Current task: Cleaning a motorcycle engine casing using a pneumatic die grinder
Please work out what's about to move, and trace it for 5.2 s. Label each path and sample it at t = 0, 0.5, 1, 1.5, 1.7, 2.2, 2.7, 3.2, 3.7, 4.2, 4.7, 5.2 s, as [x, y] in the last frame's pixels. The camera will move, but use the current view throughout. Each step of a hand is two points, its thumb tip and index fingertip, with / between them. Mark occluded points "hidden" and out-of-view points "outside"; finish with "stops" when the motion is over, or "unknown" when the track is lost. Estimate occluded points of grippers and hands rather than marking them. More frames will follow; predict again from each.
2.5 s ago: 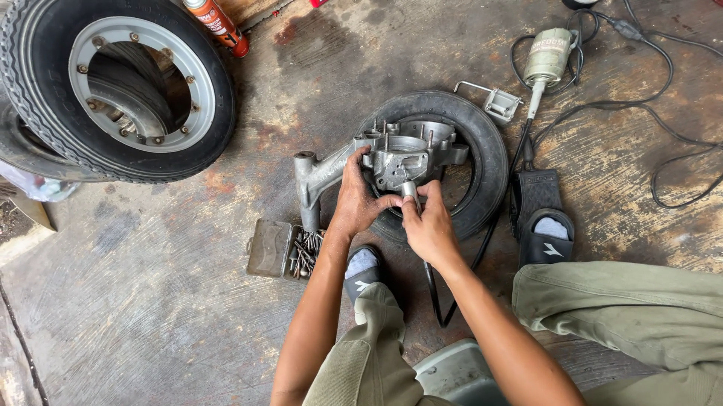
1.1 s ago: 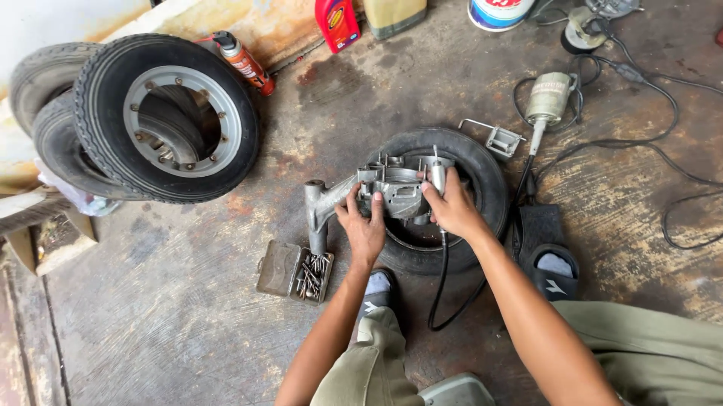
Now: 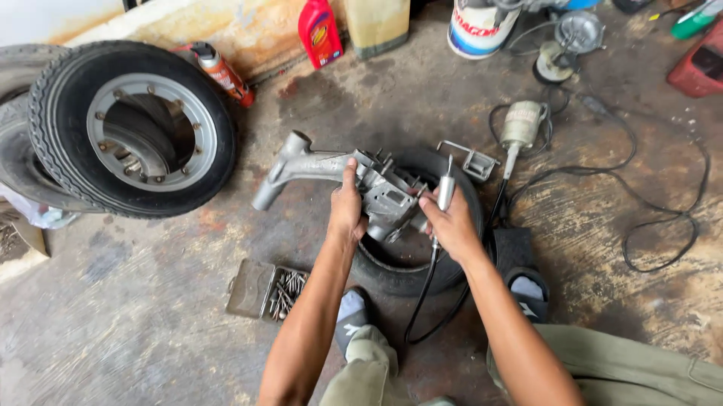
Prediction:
silver aluminum engine casing: [375, 189] [383, 181] [397, 174] [395, 185] [393, 188] [393, 178] stops
silver die grinder handpiece with black flexible shaft: [445, 196] [448, 222] [452, 219] [452, 219] [452, 220] [452, 220] [464, 224] [458, 232] [447, 237] [437, 247] [429, 247] [428, 247]
left hand: [351, 150]/[356, 178] [401, 147]/[380, 167] [416, 147]/[401, 164] [401, 147]/[389, 173] [397, 147]/[389, 176] [409, 220]/[391, 199] [409, 225]/[392, 206] [409, 225]/[391, 207] [421, 230]/[391, 205] [437, 248]/[395, 208] stops
right hand: [425, 201]/[434, 197] [427, 221]/[436, 219] [434, 214]/[441, 215] [433, 219]/[441, 218] [439, 218]/[443, 217] [441, 220]/[445, 213] [465, 223]/[477, 221] [443, 240]/[458, 221] [440, 244]/[440, 217] [433, 250]/[436, 229] [420, 248]/[424, 227] [419, 251]/[422, 228]

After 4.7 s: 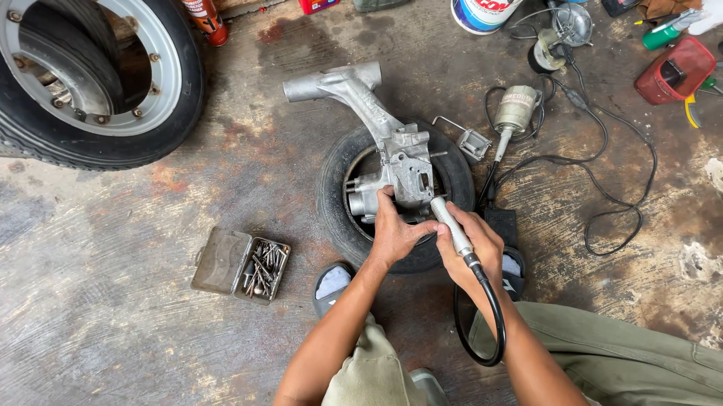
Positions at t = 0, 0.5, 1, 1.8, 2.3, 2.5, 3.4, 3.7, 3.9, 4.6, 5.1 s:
right hand: [441, 226]/[447, 205] [439, 228]/[445, 206] [437, 230]/[443, 206] [436, 232]/[442, 207] [436, 231]/[441, 207] [436, 231]/[441, 207] [433, 232]/[439, 208] stops

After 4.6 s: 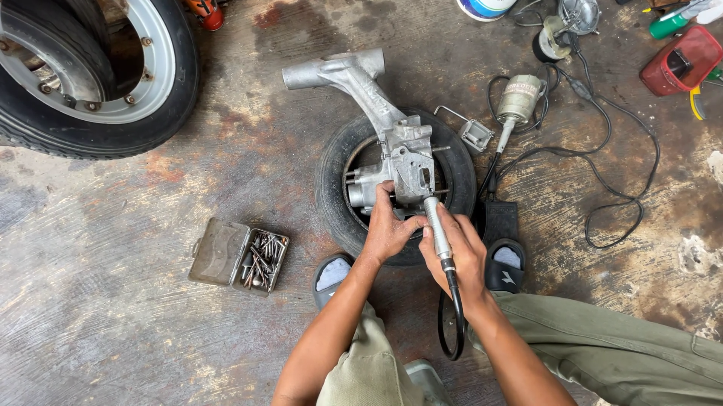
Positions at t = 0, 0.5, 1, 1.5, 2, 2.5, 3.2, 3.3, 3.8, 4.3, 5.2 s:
silver die grinder handpiece with black flexible shaft: [437, 226] [435, 226] [435, 227] [434, 226] [431, 227] [429, 227] [429, 226] [429, 225] [429, 225] [427, 221] [419, 222]
left hand: [432, 224]/[398, 188] [432, 223]/[399, 188] [431, 223]/[399, 189] [427, 223]/[398, 190] [428, 223]/[400, 190] [426, 223]/[401, 191] [426, 221]/[400, 189] [425, 221]/[400, 188] [407, 208]/[397, 193] stops
right hand: [427, 230]/[436, 204] [423, 230]/[432, 204] [424, 230]/[433, 204] [422, 229]/[432, 203] [421, 231]/[430, 205] [418, 229]/[428, 204] [418, 228]/[429, 204] [417, 229]/[427, 204] [417, 228]/[426, 204] [415, 226]/[426, 203] [408, 226]/[421, 203]

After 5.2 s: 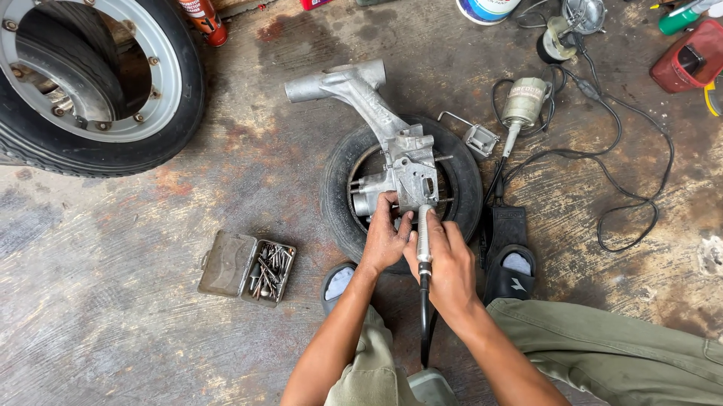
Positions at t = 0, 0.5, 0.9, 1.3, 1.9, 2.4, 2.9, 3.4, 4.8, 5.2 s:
silver aluminum engine casing: [404, 157] [403, 158] [401, 158] [402, 159] [404, 155] [404, 152] [410, 138] [396, 159] stops
silver die grinder handpiece with black flexible shaft: [424, 232] [479, 235] [451, 242] [465, 237] [474, 208] [469, 202] [490, 172] [474, 179] [433, 237] [430, 236]
left hand: [411, 216]/[404, 202] [408, 216]/[401, 203] [413, 217]/[402, 203] [401, 201]/[398, 205] [403, 168]/[403, 168] [381, 134]/[385, 144] [376, 125]/[378, 140] [358, 176]/[367, 169] [420, 225]/[396, 196] [419, 223]/[395, 194]
right hand: [412, 237]/[425, 213] [468, 237]/[485, 212] [443, 245]/[454, 225] [457, 240]/[472, 215] [466, 205]/[476, 183] [463, 198]/[469, 181] [475, 171]/[488, 146] [462, 179]/[470, 156] [423, 244]/[435, 222] [419, 241]/[430, 220]

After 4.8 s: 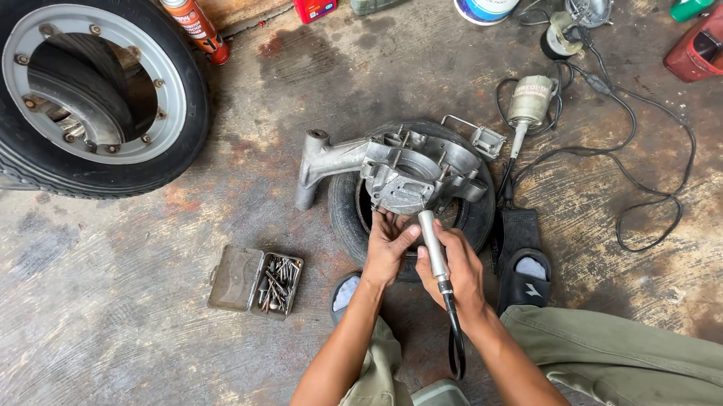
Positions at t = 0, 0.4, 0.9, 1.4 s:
left hand: [421, 229]/[396, 200] [420, 227]/[396, 198] [419, 228]/[397, 202] [407, 225]/[394, 201]
right hand: [422, 250]/[434, 227] [418, 247]/[429, 225] [417, 244]/[429, 222] [407, 252]/[419, 233]

